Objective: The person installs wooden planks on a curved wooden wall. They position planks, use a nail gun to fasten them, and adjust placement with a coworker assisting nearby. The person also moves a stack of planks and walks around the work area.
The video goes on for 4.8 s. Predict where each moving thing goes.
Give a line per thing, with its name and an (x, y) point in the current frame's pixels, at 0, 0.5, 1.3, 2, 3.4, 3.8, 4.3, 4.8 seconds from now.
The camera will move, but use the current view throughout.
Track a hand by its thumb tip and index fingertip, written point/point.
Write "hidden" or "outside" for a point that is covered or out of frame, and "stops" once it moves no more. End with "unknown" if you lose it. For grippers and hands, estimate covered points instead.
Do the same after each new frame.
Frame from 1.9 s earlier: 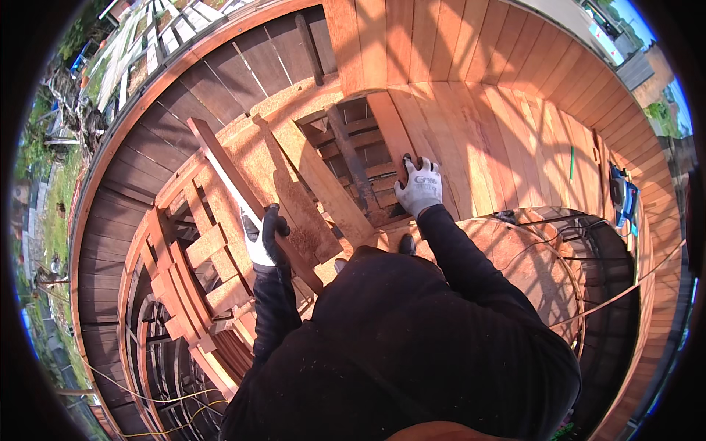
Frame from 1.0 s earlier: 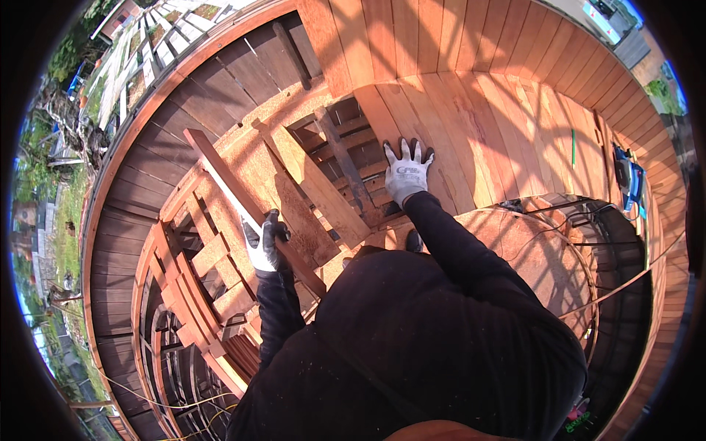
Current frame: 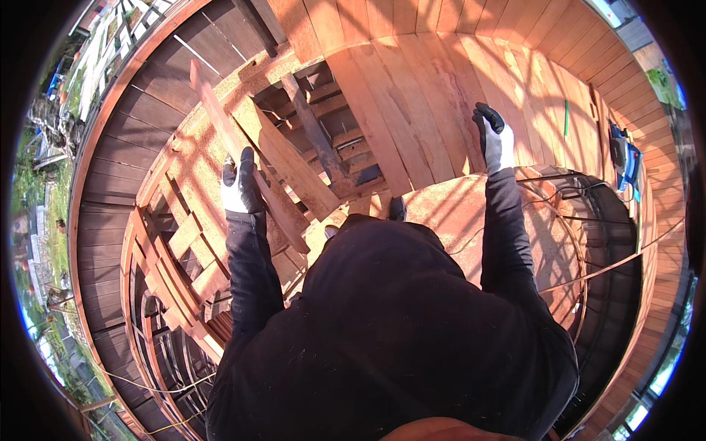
reddish wooden plank: (245, 158) (322, 124) (342, 130) stops
left hand: (247, 152)/(245, 151) (323, 115)/(314, 119) (335, 122)/(319, 111) (346, 135)/(322, 125) (317, 164)/(312, 139) (332, 171)/(328, 141) (330, 153)/(320, 128) (342, 107)/(304, 102)
right hand: (481, 115)/(479, 104) (467, 123)/(472, 108) (462, 126)/(468, 110) (463, 124)/(467, 107) (427, 220)/(428, 220) (415, 302)/(416, 307) (461, 215)/(462, 209) (416, 178)/(409, 140)

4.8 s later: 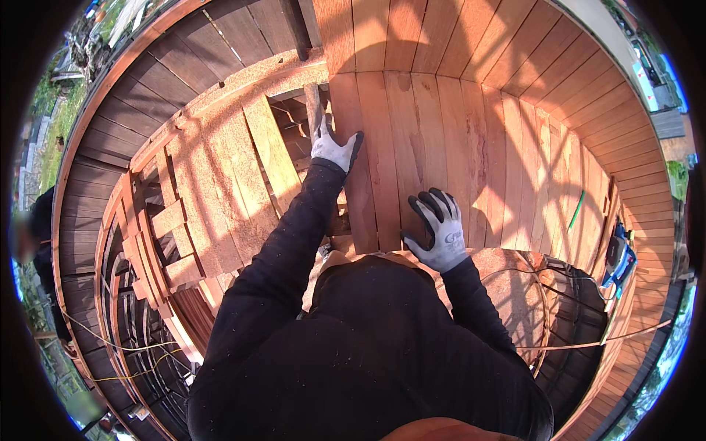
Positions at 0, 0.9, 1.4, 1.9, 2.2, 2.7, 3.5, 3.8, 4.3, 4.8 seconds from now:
reddish wooden plank: (353, 160) (351, 143) (353, 152) (355, 161) (356, 163) (354, 161) stops
left hand: (358, 137)/(322, 117) (371, 144)/(331, 107) (374, 134)/(329, 106) (355, 125)/(331, 107) (354, 122)/(335, 103) (357, 120)/(328, 99) (393, 194)/(403, 162) (389, 190)/(401, 160) stops
right hand: (410, 239)/(415, 201) (397, 247)/(378, 230) (395, 256)/(378, 221) (395, 270)/(399, 254) (384, 263)/(393, 246) (388, 255)/(392, 244) (398, 255)/(398, 251) (387, 260)/(401, 247) (409, 249)/(400, 250) (428, 245)/(419, 250)

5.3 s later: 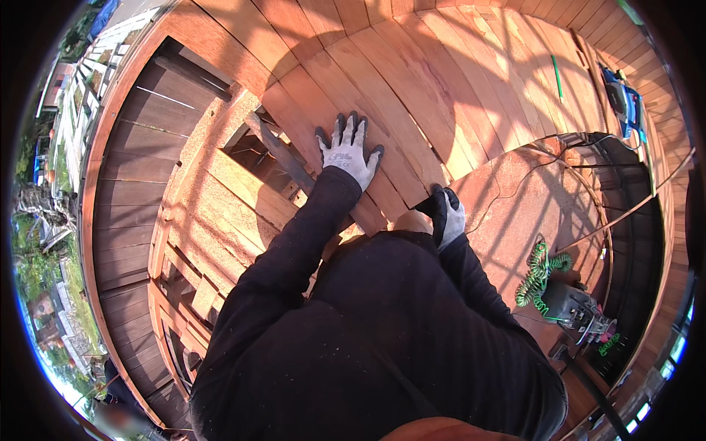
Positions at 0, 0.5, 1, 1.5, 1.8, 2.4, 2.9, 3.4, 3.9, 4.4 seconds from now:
left hand: (377, 150)/(363, 116) (393, 129)/(380, 95) (393, 130)/(381, 96) (431, 137)/(417, 102) (433, 137)/(427, 105) (432, 136)/(431, 108) unknown
right hand: (432, 194)/(430, 191) (453, 184)/(447, 185) (452, 178)/(445, 191) (467, 177)/(460, 176) (467, 172)/(458, 177) (478, 165)/(468, 166) (479, 156)/(469, 161) (483, 154)/(471, 159) (484, 155)/(474, 162) (484, 182)/(472, 178)

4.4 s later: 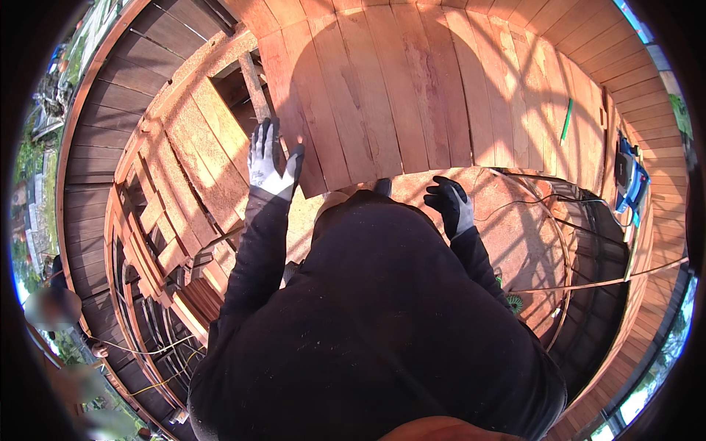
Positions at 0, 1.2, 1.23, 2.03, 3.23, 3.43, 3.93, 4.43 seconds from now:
left hand: (298, 150)/(275, 122) (351, 168)/(343, 127) (351, 168)/(343, 127) unknown
right hand: (446, 188)/(436, 181) (484, 167)/(473, 166) (487, 167)/(476, 165) (506, 162)/(499, 162) (514, 164)/(524, 166) (530, 164)/(531, 164) (527, 168)/(540, 166) (551, 180)/(556, 179)

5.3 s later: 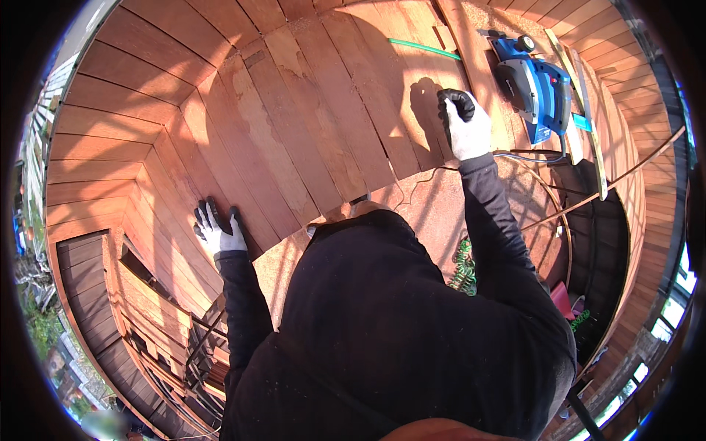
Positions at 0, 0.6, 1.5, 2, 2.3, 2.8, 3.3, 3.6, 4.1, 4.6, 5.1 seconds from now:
left hand: (231, 210)/(208, 198) (226, 207)/(204, 196) (225, 203)/(203, 194) (229, 204)/(206, 193) (231, 204)/(206, 193) (315, 219)/(288, 198) (322, 268)/(321, 267) (335, 313)/(333, 312) (314, 311)/(316, 308) (312, 277)/(314, 273) (341, 266)/(340, 262)
right hand: (442, 103)/(440, 98) (402, 184)/(400, 173) (434, 152)/(420, 159) (432, 162)/(420, 163) (433, 163)/(420, 160) (422, 132)/(415, 120) (276, 271)/(250, 266) (260, 214)/(237, 196) (351, 258)/(348, 242) (504, 118)/(526, 101) (542, 90)/(544, 76)

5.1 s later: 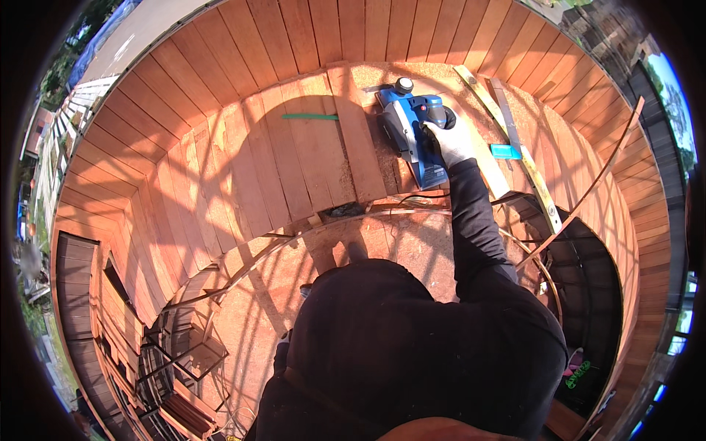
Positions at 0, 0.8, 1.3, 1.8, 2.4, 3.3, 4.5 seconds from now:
blue electric planer: (415, 130) (432, 124) (423, 129) (423, 129) (423, 129) (423, 129) hidden
sawdust-covered wooden plank: (119, 306) (119, 306) (119, 306) (119, 306) (119, 306) (122, 299) (123, 287)
left hand: (279, 318)/(281, 316) (291, 318)/(294, 320) (293, 341)/(301, 342) (305, 382)/(311, 379) (279, 378)/(284, 376) (151, 336)/(157, 331) (145, 330)/(132, 323)
right hand: (426, 126)/(433, 112) (448, 117)/(452, 105) (260, 144)/(256, 117) (234, 358)/(221, 349) (142, 308)/(135, 294) (127, 297)/(125, 280) (130, 285)/(123, 269)

